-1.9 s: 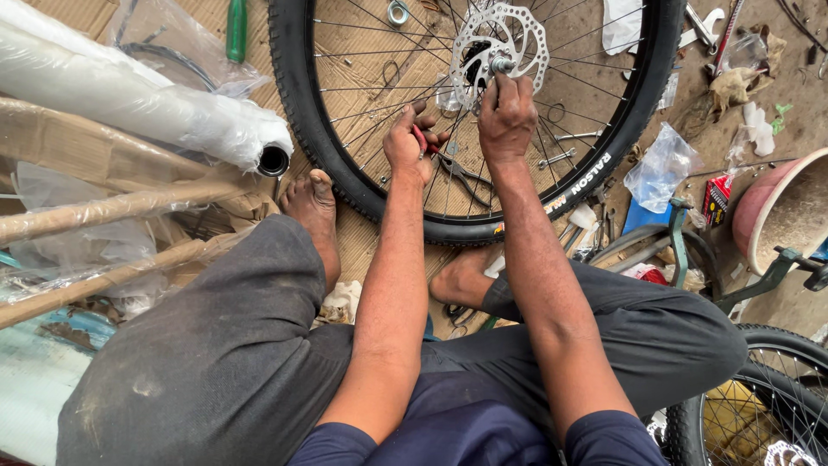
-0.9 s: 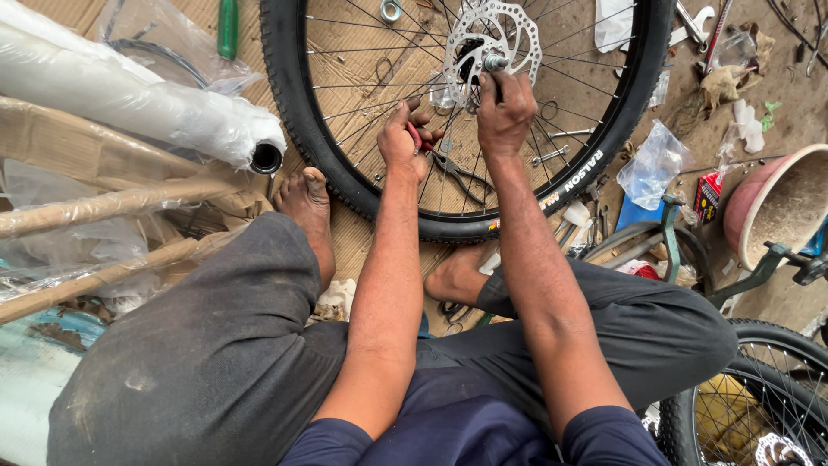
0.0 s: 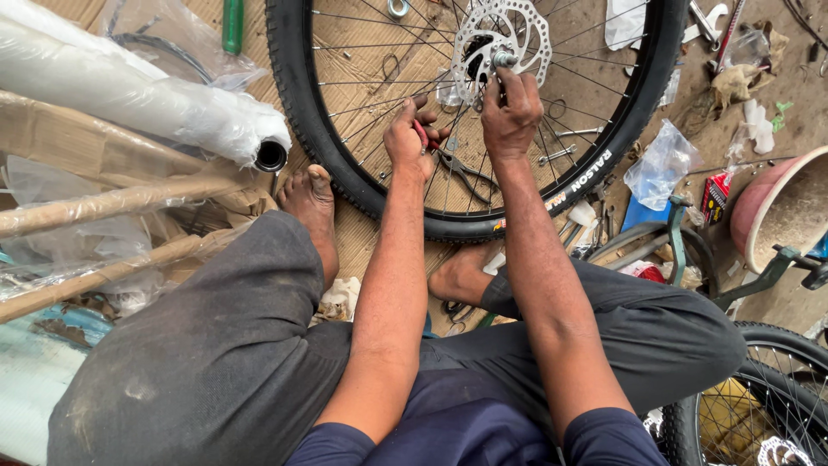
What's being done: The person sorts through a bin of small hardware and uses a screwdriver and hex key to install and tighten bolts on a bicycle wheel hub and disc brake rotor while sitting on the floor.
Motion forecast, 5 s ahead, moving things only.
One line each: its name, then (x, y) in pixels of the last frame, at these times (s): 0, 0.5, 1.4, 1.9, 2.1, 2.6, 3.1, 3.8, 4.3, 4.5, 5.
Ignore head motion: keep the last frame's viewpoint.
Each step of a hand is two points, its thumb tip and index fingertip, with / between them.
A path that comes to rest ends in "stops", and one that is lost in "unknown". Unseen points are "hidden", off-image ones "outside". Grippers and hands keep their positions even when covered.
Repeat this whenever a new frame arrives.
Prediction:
bicycle wheel with disc brake rotor: (480, 56) (480, 56) (480, 56) (476, 50) (477, 49) (471, 54) (472, 57) (461, 53) (464, 59) (463, 63) (462, 67)
red-sleeved screwdriver shaft: (420, 132) (421, 132) (420, 134) hidden hidden hidden hidden (286, 91) stops
left hand: (407, 102)/(425, 98) (406, 102)/(423, 98) (408, 103)/(425, 99) (459, 104)/(456, 116) (480, 104)/(471, 124) (465, 87)/(473, 100) (286, 60)/(267, 61) (287, 41)/(289, 68) (283, 35)/(291, 73) (281, 36)/(289, 71) (284, 43)/(289, 79)
right hand: (499, 78)/(501, 71) (498, 77)/(501, 76) (498, 80)/(502, 77) (501, 73)/(508, 70) (512, 59)/(516, 60) (518, 52)/(521, 52) (502, 52)/(502, 49) (514, 46)/(514, 47) (518, 58)/(518, 55) stops

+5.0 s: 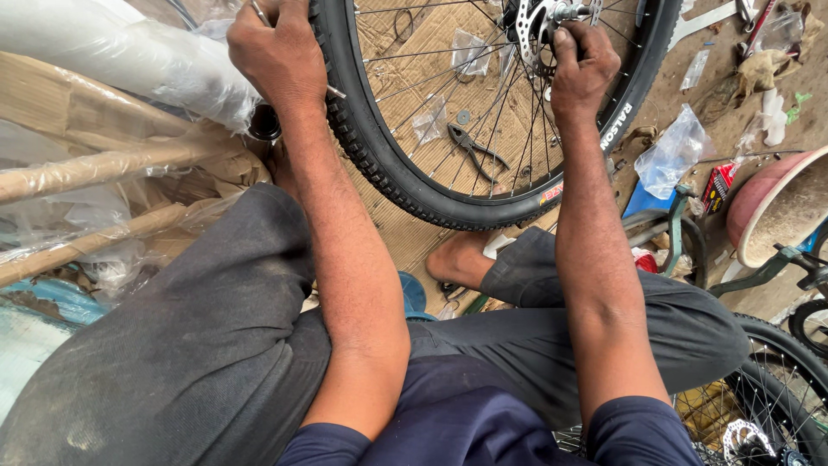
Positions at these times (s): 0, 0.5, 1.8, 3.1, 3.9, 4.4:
bicycle wheel with disc brake rotor: (502, 36) (499, 34) (497, 37) (493, 41) (500, 36) (506, 15)
left hand: outside/(298, 31) outside/(296, 30) outside/(286, 35) outside/(286, 27) outside/(294, 10) outside
right hand: (562, 31)/(558, 34) (556, 35)/(553, 26) (556, 31)/(559, 29) (558, 31)/(562, 55) (567, 41)/(568, 34) (558, 25)/(558, 48)

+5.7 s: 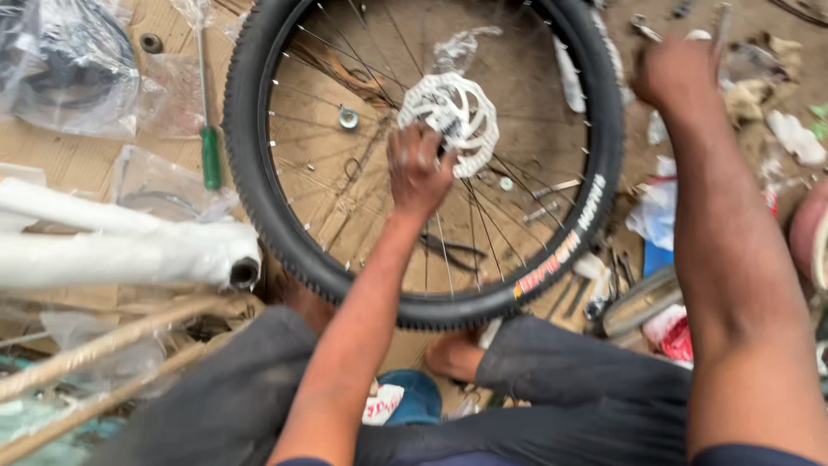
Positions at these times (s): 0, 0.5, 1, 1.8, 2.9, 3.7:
bicycle wheel with disc brake rotor: (430, 136) (423, 109) (418, 123) (428, 131) (429, 138) (429, 138)
red-sleeved screwdriver shaft: (719, 32) hidden hidden (598, 111) hidden (647, 239)
red screwdriver handle: hidden hidden hidden (735, 101) (663, 235) (783, 284)
left hand: (454, 153)/(439, 138) (453, 151)/(447, 151) (456, 148)/(449, 144) (448, 134)/(434, 121) unknown

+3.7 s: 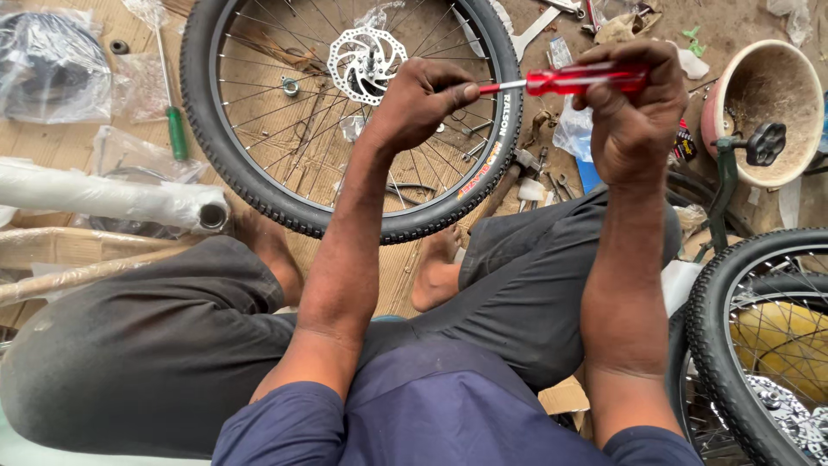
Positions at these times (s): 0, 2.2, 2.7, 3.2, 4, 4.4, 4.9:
bicycle wheel with disc brake rotor: (356, 85) (356, 85) (356, 85) (356, 85) (365, 110) (361, 107) (328, 104)
red-sleeved screwdriver shaft: (489, 88) (360, 61) (368, 61) (374, 72) (385, 91) (408, 121) (384, 89)
red screwdriver handle: (589, 80) hidden hidden hidden (421, 91) (443, 118) (428, 89)
left hand: (479, 92)/(476, 94) (360, 76)/(363, 68) (368, 77)/(369, 70) (437, 165)/(427, 150) (462, 199)/(461, 196) (437, 222)/(433, 218) (398, 117)/(330, 86)

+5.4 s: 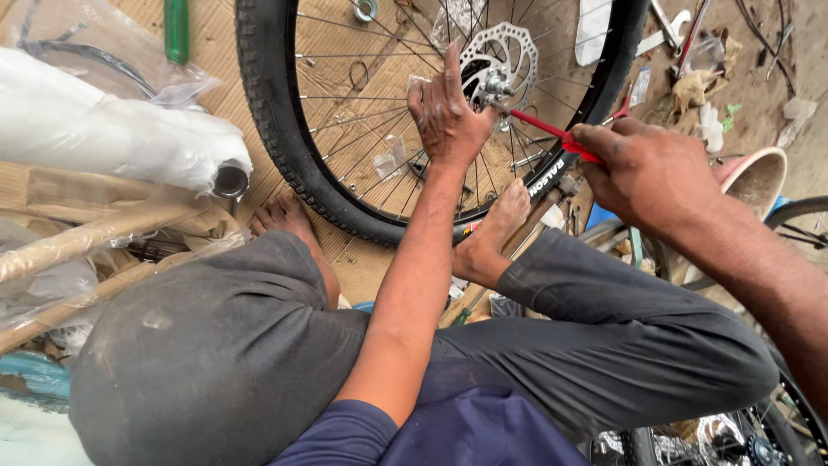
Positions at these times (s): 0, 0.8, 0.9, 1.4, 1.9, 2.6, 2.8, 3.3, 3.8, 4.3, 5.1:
bicycle wheel with disc brake rotor: (446, 75) (443, 72) (442, 72) (443, 73) (437, 81) (444, 73) (430, 75) (441, 73) (433, 65) (412, 64) (417, 70)
red-sleeved screwdriver shaft: (536, 123) (534, 120) (533, 122) (532, 122) (521, 116) (536, 110) (520, 112) (522, 121) (489, 112) (509, 123) (514, 117)
red screwdriver handle: (586, 148) (592, 141) (588, 141) (577, 139) (554, 126) (597, 124) (563, 122) (565, 140) (530, 122) (553, 144) (554, 134)
left hand: (506, 97)/(446, 47) (505, 102)/(452, 54) (506, 104)/(453, 56) (501, 103)/(454, 52) (498, 108)/(449, 53) (502, 109)/(450, 51) (499, 111)/(444, 52) (494, 102)/(438, 43) (490, 104)/(443, 41) (494, 113)/(431, 52) (484, 108)/(437, 51)
right hand: (585, 163)/(578, 134) (610, 168)/(567, 121) (605, 165)/(571, 124) (581, 151)/(574, 125) (582, 153)/(559, 120) (582, 129)/(586, 123) (586, 143)/(581, 122) (574, 154)/(559, 127) (536, 143)/(530, 125) (554, 159)/(554, 137) (556, 155)/(551, 126)

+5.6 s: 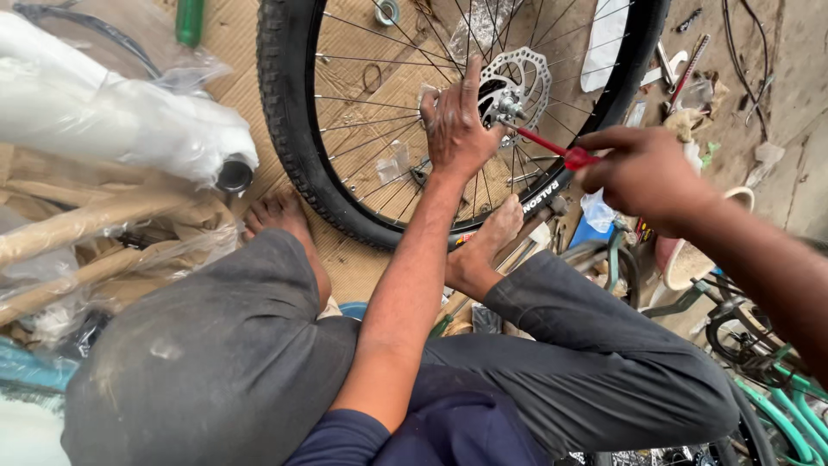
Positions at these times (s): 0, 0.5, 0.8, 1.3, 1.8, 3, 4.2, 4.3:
red-sleeved screwdriver shaft: (540, 141) (536, 127) (544, 149) (538, 147) (533, 148) (526, 145) (516, 124) (517, 128)
red screwdriver handle: (589, 162) (578, 140) (591, 167) (580, 168) (571, 172) (563, 164) (575, 154) (571, 155)
left hand: (504, 122)/(464, 56) (507, 127)/(468, 60) (509, 131)/(468, 63) (513, 132)/(467, 56) (501, 116)/(467, 52) (501, 121)/(464, 56) (587, 164)/(584, 118) (587, 164)/(586, 136)
right hand: (581, 174)/(575, 139) (599, 183)/(591, 157) (596, 179)/(586, 150) (587, 173)/(584, 151) (563, 179)/(569, 168) (586, 186)/(575, 154) (564, 158)/(579, 147) (564, 174)/(584, 156)

